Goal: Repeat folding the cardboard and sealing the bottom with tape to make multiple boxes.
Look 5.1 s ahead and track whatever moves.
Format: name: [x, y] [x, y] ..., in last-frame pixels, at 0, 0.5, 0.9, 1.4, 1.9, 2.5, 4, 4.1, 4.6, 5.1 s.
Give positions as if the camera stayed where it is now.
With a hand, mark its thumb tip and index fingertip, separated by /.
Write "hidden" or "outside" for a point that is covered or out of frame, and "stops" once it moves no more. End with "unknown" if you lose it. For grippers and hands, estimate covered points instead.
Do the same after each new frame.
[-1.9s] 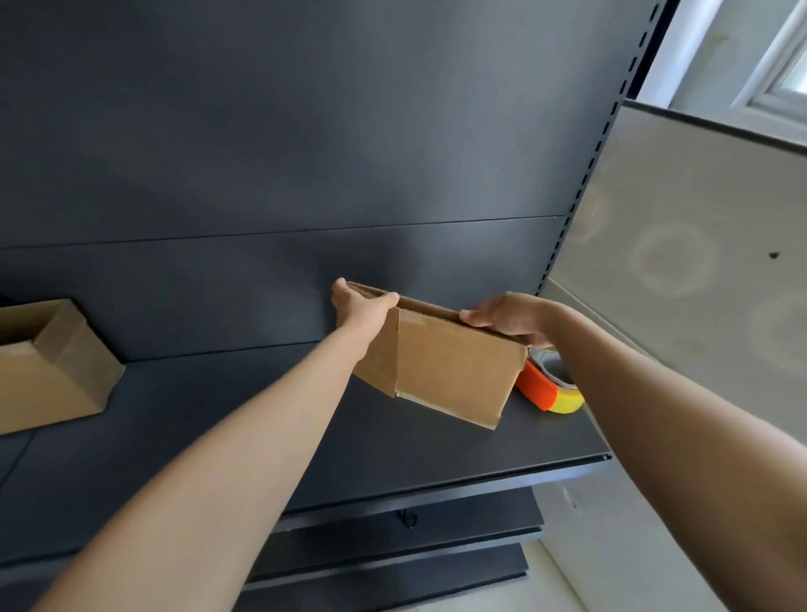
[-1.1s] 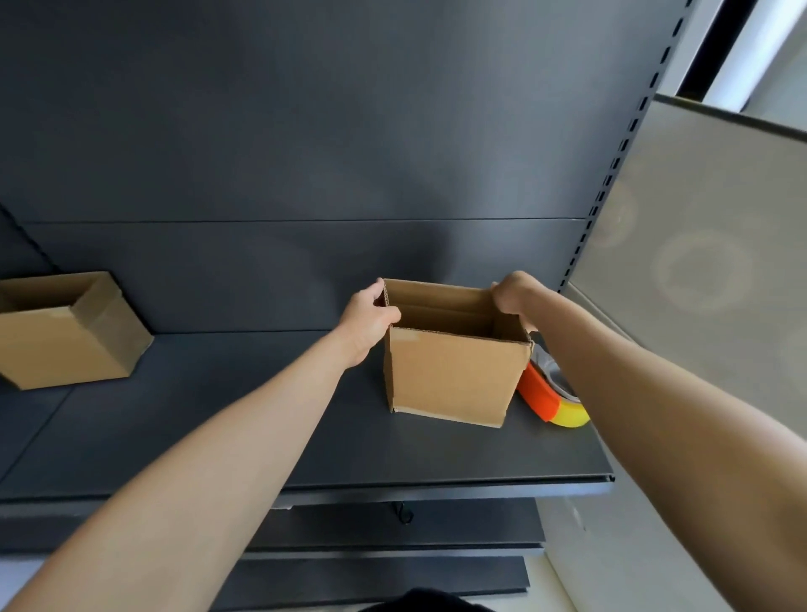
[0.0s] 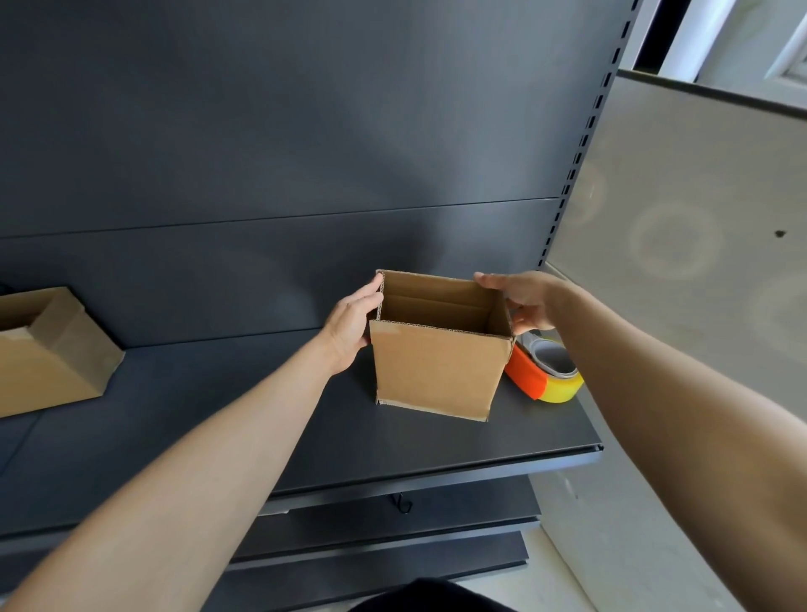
brown cardboard box: [440, 347] [441, 345] [440, 344] [439, 345] [437, 347] [435, 350] [452, 350] [452, 350] [444, 357] [426, 368]
orange tape dispenser with yellow tape roll: [543, 368] [543, 368] [543, 368] [543, 368] [543, 368] [543, 368] [539, 358] [541, 358] [535, 264] [478, 284]
left hand: [379, 291]/[383, 274] [386, 325]/[397, 294] [403, 318]/[380, 283] [405, 305]/[386, 281] [406, 307]/[398, 300] [408, 329]/[364, 272] [435, 316]/[443, 312] [435, 315]/[442, 312] [433, 315]/[441, 315] [393, 261]/[429, 290]
right hand: [468, 282]/[476, 303] [469, 278]/[485, 302] [505, 294]/[491, 298] [471, 325]/[470, 309] [490, 306]/[479, 304] [480, 285]/[476, 300] [510, 375]/[541, 349] [518, 360]/[529, 349] [544, 251]/[527, 258] [504, 269]/[481, 276]

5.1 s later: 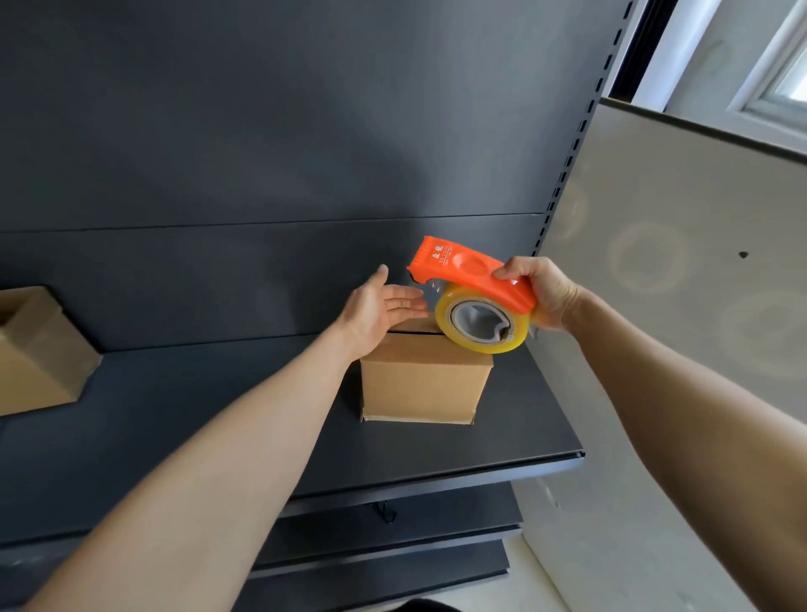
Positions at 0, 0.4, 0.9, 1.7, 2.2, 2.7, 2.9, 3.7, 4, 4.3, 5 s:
orange tape dispenser with yellow tape roll: [474, 293] [474, 293] [467, 300] [443, 296] [483, 301] [475, 308] [473, 308] stops
left hand: [388, 269]/[422, 298] [409, 275]/[417, 294] [387, 289]/[386, 303] [347, 292]/[352, 303] [366, 294]/[370, 300] [358, 307]/[363, 319] [359, 319]/[363, 329] [377, 337]/[376, 349] [383, 339]/[383, 357] [382, 338]/[380, 366] [402, 313]/[412, 308]
right hand: [496, 279]/[474, 285] [494, 280]/[470, 286] [451, 273]/[462, 288] [434, 273]/[441, 288] [468, 273]/[481, 288] [449, 282]/[474, 293] [445, 285]/[467, 292] [430, 287]/[457, 294] [430, 289]/[458, 296] [428, 286]/[455, 294] [434, 283]/[461, 291]

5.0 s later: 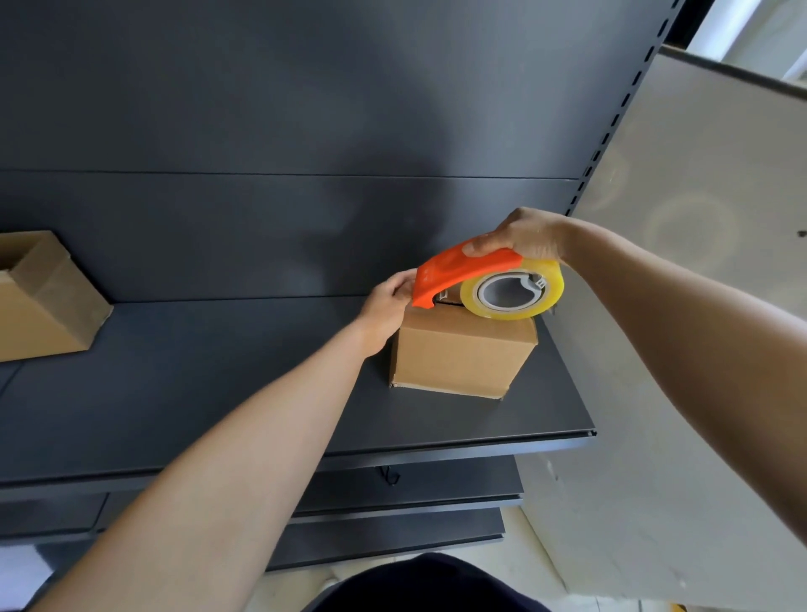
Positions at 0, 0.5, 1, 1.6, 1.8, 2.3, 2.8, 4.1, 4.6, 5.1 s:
brown cardboard box: [460, 341] [467, 345] [475, 337] [485, 336] [486, 336] [488, 335] [488, 335] [477, 335] [470, 337] [410, 288]
orange tape dispenser with yellow tape roll: [493, 279] [500, 277] [651, 297] [700, 327] [683, 331] [610, 337] [579, 331] [535, 339] stops
left hand: [420, 279]/[430, 274] [424, 290]/[435, 276] [422, 277]/[432, 267] [425, 277]/[437, 267] [425, 277]/[435, 267] [428, 277]/[436, 266] [430, 274]/[442, 277] [427, 280]/[412, 278] [430, 282]/[412, 280] [345, 313]/[342, 276]
right hand: [457, 247]/[486, 258] [470, 254]/[486, 260] [634, 279]/[631, 290] [685, 317]/[680, 317] [659, 319]/[667, 318] [580, 326]/[597, 324] [560, 332]/[584, 325] [518, 300]/[538, 308] [526, 300]/[532, 308] [466, 255]/[463, 293]

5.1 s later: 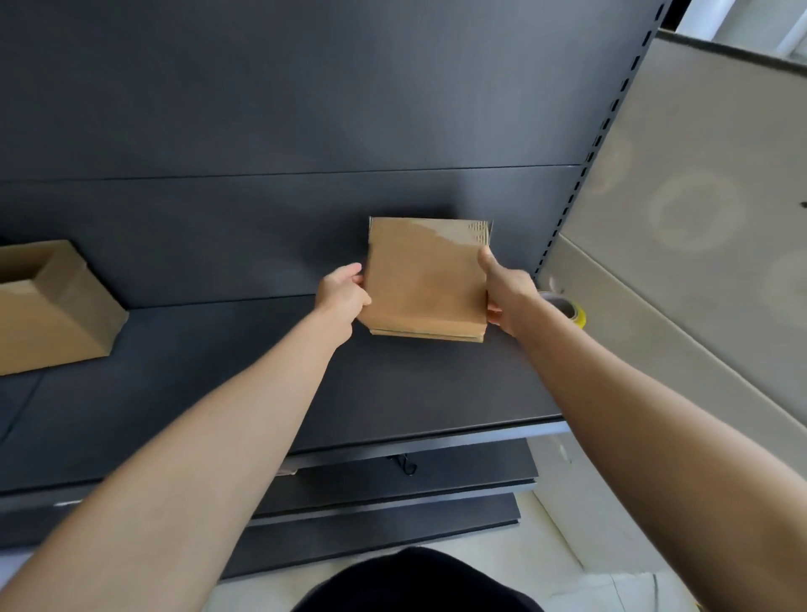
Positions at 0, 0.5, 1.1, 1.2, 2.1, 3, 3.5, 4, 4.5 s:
brown cardboard box: [426, 278] [375, 316] [228, 331] [180, 341] outside outside stops
left hand: [361, 306]/[356, 270] [303, 342]/[306, 329] [158, 382]/[164, 365] [107, 401]/[118, 381] outside outside unknown
right hand: [478, 243]/[475, 282] [449, 276]/[426, 308] [293, 280]/[279, 314] [239, 285]/[230, 324] outside outside unknown

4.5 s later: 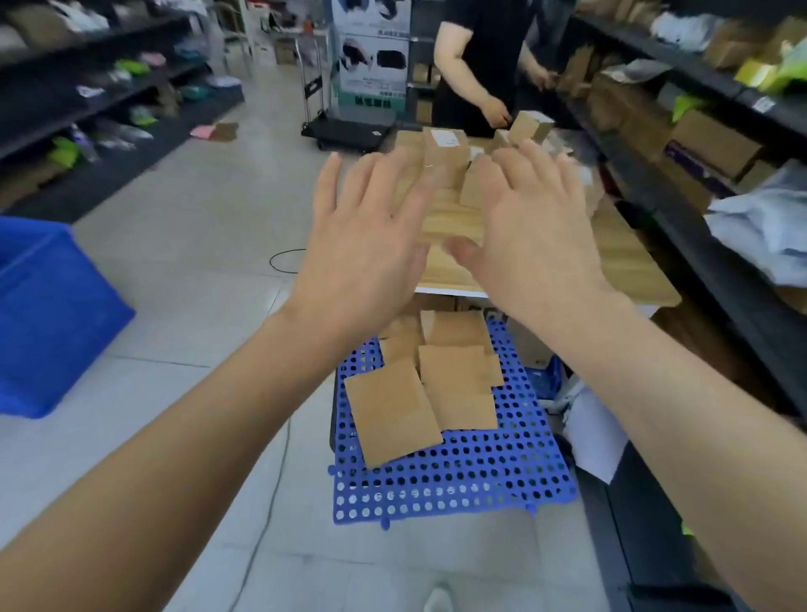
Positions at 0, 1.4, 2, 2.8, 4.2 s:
flattened cardboard box: [392, 411] [389, 417] [455, 309] outside hidden
small creased cardboard box: [458, 387] [457, 386] [549, 283] outside hidden
left hand: [412, 243]/[421, 175] [380, 400]/[358, 407] [435, 279]/[420, 280] outside outside
right hand: [449, 233]/[485, 157] [476, 397]/[491, 400] [594, 312]/[581, 315] unknown

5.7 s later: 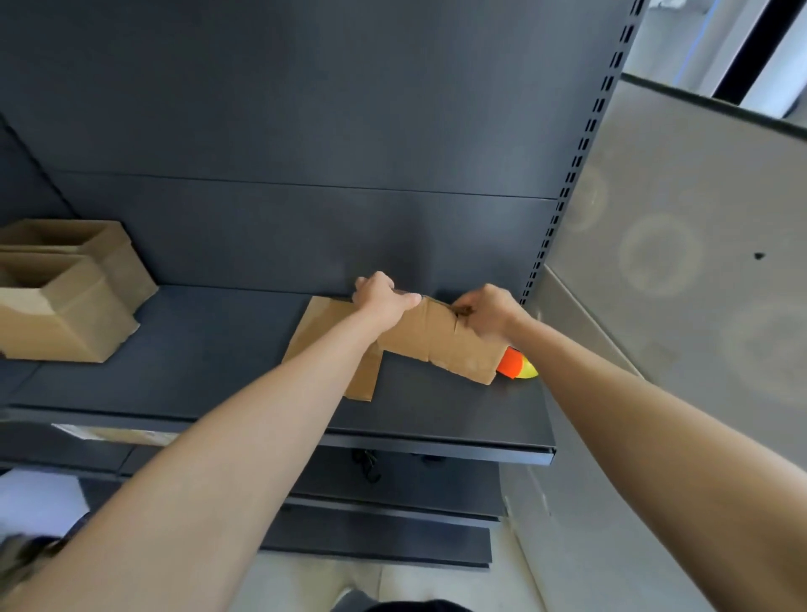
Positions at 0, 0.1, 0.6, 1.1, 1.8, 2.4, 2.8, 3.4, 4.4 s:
small creased cardboard box: [441, 338] [443, 335] [469, 341] [454, 341] [436, 342] [422, 334] [423, 334] stops
left hand: [415, 293]/[391, 283] [411, 300]/[399, 292] [440, 292]/[415, 291] [425, 291]/[383, 286] [419, 318]/[395, 295] [383, 295]/[373, 297] [381, 294]/[381, 304] [387, 294]/[389, 290] [401, 313]/[401, 287]
right hand: [469, 314]/[447, 312] [472, 321]/[454, 313] [493, 313]/[524, 324] [464, 314]/[492, 331] [450, 287]/[476, 316] [459, 285]/[459, 298] [474, 282]/[464, 292] [479, 300]/[466, 300] [473, 302]/[464, 306]

